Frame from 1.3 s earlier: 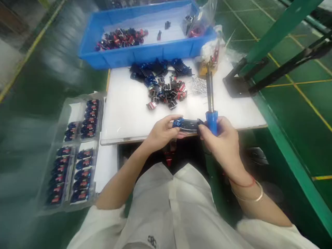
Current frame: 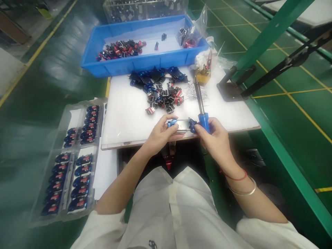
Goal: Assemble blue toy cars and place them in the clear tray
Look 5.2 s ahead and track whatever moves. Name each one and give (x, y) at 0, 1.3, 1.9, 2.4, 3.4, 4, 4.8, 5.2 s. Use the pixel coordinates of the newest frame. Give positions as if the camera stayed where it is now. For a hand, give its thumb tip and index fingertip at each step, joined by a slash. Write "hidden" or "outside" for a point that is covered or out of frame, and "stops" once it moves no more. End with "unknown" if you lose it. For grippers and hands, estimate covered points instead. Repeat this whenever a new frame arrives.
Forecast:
blue toy car chassis: (182, 125) (175, 122) (174, 124) (173, 123) (171, 118) (170, 118) (184, 125) (189, 130)
blue-handled soldering iron: (203, 116) (233, 96) stops
red and chrome toy engine: hidden hidden (175, 99) (188, 103) (199, 114) (196, 116) (188, 127) (194, 130)
left hand: (180, 125)/(178, 119) (173, 123)/(173, 115) (172, 125)/(172, 117) (172, 124)/(171, 116) (171, 121)/(168, 112) (169, 120)/(166, 112) (180, 134)/(179, 117) (186, 139)/(189, 123)
right hand: (194, 125)/(201, 128) (229, 97)/(228, 96) (177, 96)/(178, 96) (188, 100)/(186, 100) (203, 116)/(196, 115) (200, 116)/(194, 119) (194, 129)/(191, 128) (199, 132)/(196, 129)

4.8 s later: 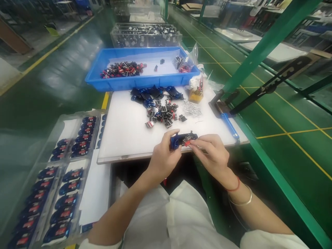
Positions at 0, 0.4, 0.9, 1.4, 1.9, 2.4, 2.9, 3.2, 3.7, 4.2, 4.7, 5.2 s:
blue toy car chassis: (183, 140) (188, 145) (181, 145) (185, 148) (180, 143) (179, 137) (174, 130) (173, 127) stops
blue-handled soldering iron: (225, 116) (225, 116) (225, 116) (225, 116) (225, 116) (225, 116) (225, 116) (222, 115) (222, 115) (232, 134) (204, 147) (204, 147)
left hand: (179, 148)/(178, 132) (185, 153)/(188, 138) (182, 147)/(175, 137) (180, 158)/(178, 141) (181, 141)/(179, 137) (181, 139)/(175, 133) (174, 128)/(170, 125) (173, 126)/(169, 123) stops
right hand: (193, 143)/(190, 143) (197, 146)/(195, 144) (185, 152)/(183, 143) (190, 149)/(187, 147) (187, 144)/(185, 140) (185, 137)/(180, 138) (188, 126)/(181, 124) (232, 119)/(226, 120) (224, 121)/(224, 124) (233, 141)/(232, 146) (209, 152)/(204, 150) (208, 152)/(204, 150)

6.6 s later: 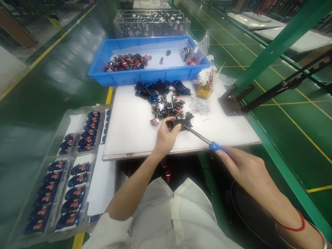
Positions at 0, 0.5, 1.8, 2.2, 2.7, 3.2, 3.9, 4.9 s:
blue toy car chassis: (181, 122) (180, 123) (200, 148) (198, 141) (190, 135) (180, 125) (187, 135) (186, 133)
blue-handled soldering iron: (214, 146) (212, 146) (221, 129) (239, 131) (225, 131) (242, 122) (239, 111) (237, 111)
red and chrome toy engine: hidden hidden hidden (202, 140) (194, 135) (183, 125) (190, 135) (190, 133)
left hand: (179, 125)/(176, 119) (179, 125)/(176, 119) (193, 152)/(200, 145) (196, 157)/(188, 128) (189, 140)/(181, 130) (176, 124)/(173, 118) (184, 134)/(184, 128) (183, 133)/(183, 126)
right hand: (219, 153)/(215, 148) (218, 152)/(213, 149) (201, 135)/(207, 138) (212, 138)/(213, 134) (203, 138)/(205, 135) (239, 127)/(232, 129) (239, 115)/(239, 114) (199, 125)/(194, 125)

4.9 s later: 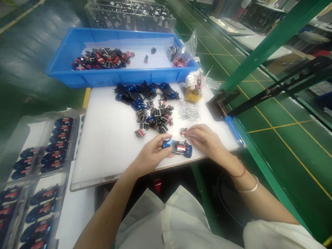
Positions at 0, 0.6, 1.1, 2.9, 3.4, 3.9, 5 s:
blue toy car chassis: (177, 147) (178, 147) (178, 146) (31, 147) (36, 148) hidden hidden
red and chrome toy engine: (181, 147) (182, 147) (181, 146) (36, 147) hidden hidden hidden
left hand: (174, 148)/(174, 137) (174, 148)/(174, 137) (173, 147)/(173, 136) (23, 144)/(17, 146) (37, 143)/(32, 143) (23, 119)/(31, 115) (123, 85)/(125, 74)

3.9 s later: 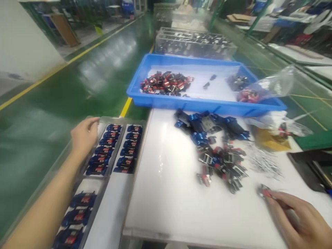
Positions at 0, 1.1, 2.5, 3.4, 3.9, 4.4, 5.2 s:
red and chrome toy engine: (265, 192) (274, 195) stops
blue toy car chassis: hidden (197, 120) (259, 197) (265, 202) (276, 215) (283, 219) (281, 218)
thin silver pin: hidden hidden (305, 198) (304, 203) (290, 238) (282, 231) (277, 227)
left hand: (97, 124)/(101, 120) (200, 115)/(203, 103) (262, 205)/(244, 174) (259, 212)/(252, 180) (272, 227)/(272, 193) (269, 226)/(278, 199) (265, 222)/(283, 203)
right hand: (274, 204)/(272, 197) (295, 211)/(278, 201) outside/(314, 209) (320, 213)/(314, 215) (312, 247)/outside (298, 240)/(291, 239) (296, 239)/(282, 236)

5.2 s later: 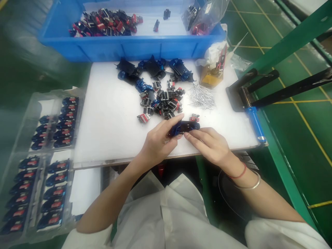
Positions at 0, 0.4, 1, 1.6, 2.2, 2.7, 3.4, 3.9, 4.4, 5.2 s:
blue-handled soldering iron: (251, 112) (251, 112) (251, 112) (251, 112) (251, 112) (251, 112) (254, 111) (262, 122) (226, 150) (217, 149)
blue toy car chassis: (184, 127) (184, 127) (182, 127) (182, 127) (177, 125) (188, 151) (177, 130) stops
left hand: (177, 135)/(185, 116) (177, 135)/(183, 116) (178, 135)/(182, 116) (177, 135)/(181, 117) (177, 132)/(175, 115) (184, 154)/(189, 148) (176, 129)/(175, 128) (178, 127)/(177, 128) (177, 129)/(178, 130) (178, 130)/(178, 132)
right hand: (193, 138)/(180, 137) (192, 138)/(180, 137) (191, 136)/(181, 134) (189, 136)/(181, 135) (185, 135)/(182, 134) (193, 148)/(192, 151) (264, 120)/(258, 120) (263, 134)/(264, 140) (235, 163)/(227, 158) (226, 164)/(218, 153)

